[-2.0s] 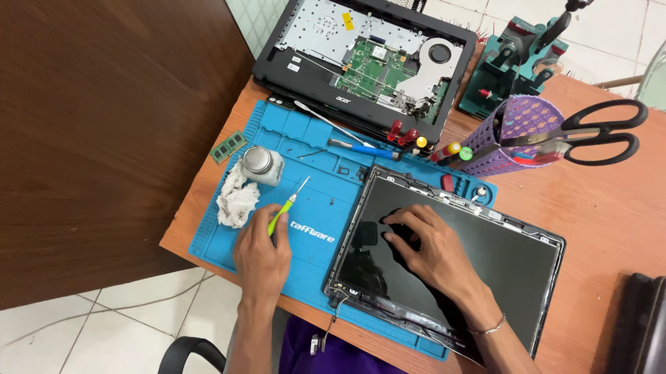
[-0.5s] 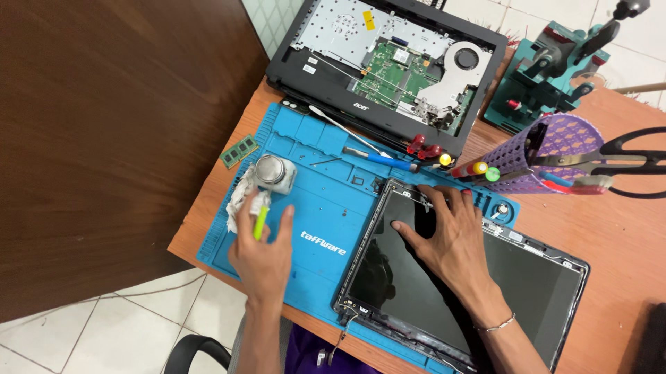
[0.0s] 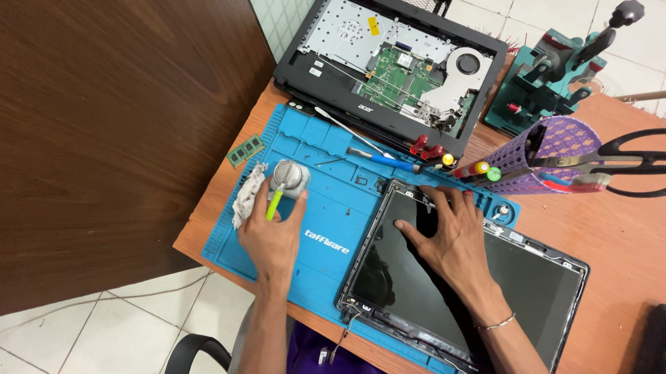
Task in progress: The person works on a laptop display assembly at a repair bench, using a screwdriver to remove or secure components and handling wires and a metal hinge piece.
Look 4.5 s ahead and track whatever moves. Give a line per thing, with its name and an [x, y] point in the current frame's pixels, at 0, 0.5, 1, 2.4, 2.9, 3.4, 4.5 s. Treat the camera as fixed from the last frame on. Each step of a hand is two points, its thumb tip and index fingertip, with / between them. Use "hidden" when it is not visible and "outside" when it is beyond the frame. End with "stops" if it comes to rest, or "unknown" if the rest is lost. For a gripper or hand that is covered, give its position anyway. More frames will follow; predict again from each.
green-handled screwdriver: [277, 197] [250, 212] [267, 236] [226, 209] [251, 228] [299, 239] [231, 222]
crumpled white tissue: [248, 195] [260, 199] [273, 225] [269, 231] stops
left hand: [303, 199]/[272, 183] [269, 213]/[246, 199] [279, 231]/[270, 220] [228, 215]/[226, 208] [245, 232]/[249, 227] [287, 245]/[288, 236] [224, 229]/[226, 223]
right hand: [399, 226]/[425, 188] [399, 227]/[427, 188] [398, 228]/[428, 190] [360, 234]/[361, 201] [342, 235]/[345, 205] [331, 238]/[335, 229] [334, 232]/[333, 212]

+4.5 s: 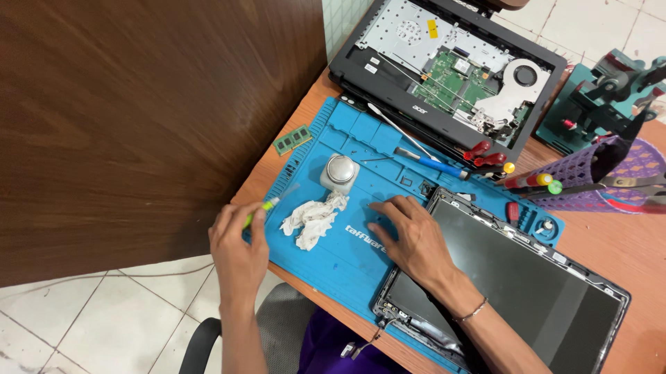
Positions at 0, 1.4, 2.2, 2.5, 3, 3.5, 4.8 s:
green-handled screwdriver: [267, 207] [270, 207] [274, 201] [261, 194] [258, 200] [285, 182] [359, 235]
left hand: [261, 212]/[262, 207] [264, 214]/[264, 206] [269, 209]/[267, 200] [258, 202]/[257, 194] [253, 205]/[256, 205] [291, 180]/[286, 165] [354, 229]/[359, 216]
right hand: [371, 228]/[372, 208] [372, 226]/[378, 206] [378, 223]/[377, 215] [375, 226]/[376, 211] [372, 226]/[375, 207] [376, 224]/[378, 209] [396, 225]/[389, 208]

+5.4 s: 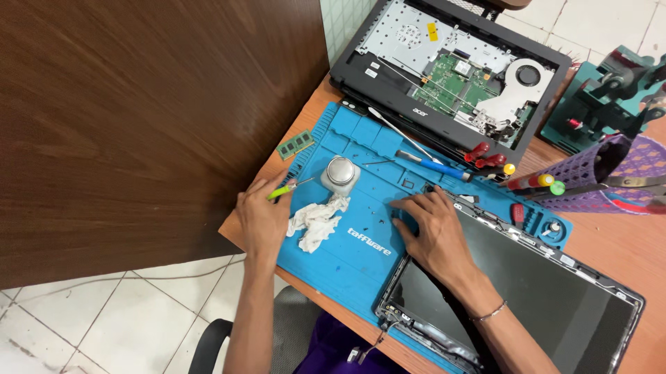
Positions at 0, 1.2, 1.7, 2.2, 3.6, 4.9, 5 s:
green-handled screwdriver: [285, 189] [290, 183] [275, 175] [321, 217] [285, 176] stops
small bottle with metal cap: [340, 176] [340, 176] [340, 176] [340, 176] [340, 176] [317, 113] [317, 107]
left hand: [293, 185]/[286, 172] [289, 179]/[284, 173] [281, 177]/[278, 178] [327, 217]/[327, 209] [291, 173]/[286, 170] [286, 173]/[285, 171] [285, 172]/[285, 170]
right hand: [398, 222]/[393, 204] [396, 221]/[392, 206] [395, 222]/[393, 206] [395, 225]/[392, 207] [378, 217]/[382, 189] [317, 138]/[334, 104] [318, 132]/[334, 100]

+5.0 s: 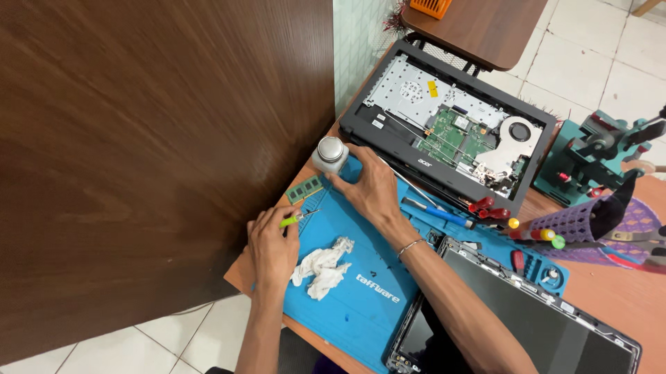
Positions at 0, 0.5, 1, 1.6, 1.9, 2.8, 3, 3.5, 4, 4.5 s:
green-handled screwdriver: [293, 220] [294, 221] [290, 221] [293, 221] [295, 217] [277, 216] [314, 240] [360, 269] [295, 216] [307, 211]
left hand: [296, 215]/[295, 212] [298, 214]/[297, 212] [295, 214]/[296, 211] [300, 217]/[296, 214] [298, 217]/[294, 215] [291, 211]/[287, 212] [323, 237]/[324, 231] [361, 258]/[363, 249] [301, 217]/[301, 202] [305, 210]/[302, 207]
right hand: [329, 177]/[344, 146] [328, 173]/[342, 145] [334, 179]/[348, 150] [313, 217]/[311, 210] [311, 213]/[310, 209] [330, 217]/[332, 212] [368, 240]/[372, 234] [394, 247]/[395, 243] [366, 220]/[360, 204] [374, 217]/[374, 195]

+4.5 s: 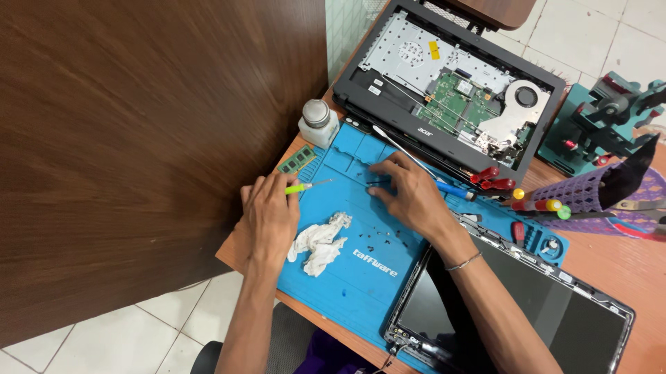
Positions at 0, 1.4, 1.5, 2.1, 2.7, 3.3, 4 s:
green-handled screwdriver: [300, 188] [309, 229] [301, 201] [341, 237] [339, 252] [335, 253] [381, 268]
crumpled white tissue: [319, 244] [323, 226] [315, 197] [301, 191] stops
left hand: [298, 187]/[294, 183] [322, 235]/[312, 218] [316, 210]/[303, 193] [332, 245]/[332, 231] [334, 259]/[333, 248] [331, 261]/[329, 249] [377, 274]/[378, 263]
right hand: [370, 194]/[370, 171] [413, 241]/[410, 220] [415, 244]/[412, 222] [416, 258]/[421, 241] [396, 254]/[397, 240] [392, 242]/[398, 239] [440, 265]/[437, 269]

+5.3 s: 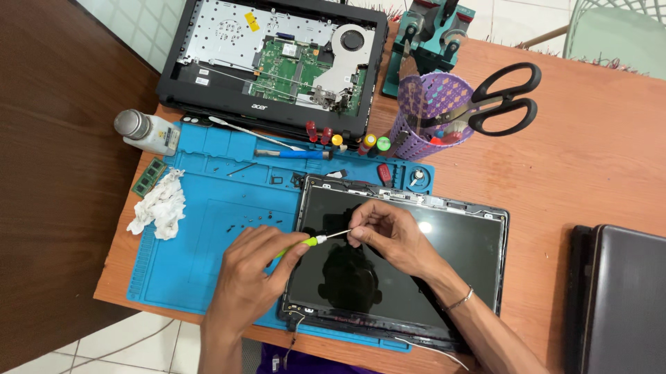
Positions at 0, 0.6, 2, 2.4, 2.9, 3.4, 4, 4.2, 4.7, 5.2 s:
green-handled screwdriver: [312, 241] [298, 192] hidden hidden [291, 181] [237, 238] [209, 238] [209, 236] [228, 238] [252, 235]
left hand: [305, 249]/[304, 236] [294, 199]/[288, 196] [301, 180]/[298, 181] [312, 182]/[315, 172] [289, 186]/[278, 183] [230, 244]/[226, 242] [204, 246]/[202, 243] [205, 243]/[203, 241] [212, 246]/[212, 244] [237, 241]/[234, 242]
right hand: [354, 231]/[354, 229] [354, 232]/[350, 203] [357, 232]/[354, 200] [356, 233]/[352, 201] [356, 233]/[353, 202] [285, 239]/[285, 219] [271, 245]/[270, 237] [268, 245]/[265, 235] [271, 241]/[267, 224] [291, 235]/[292, 227]

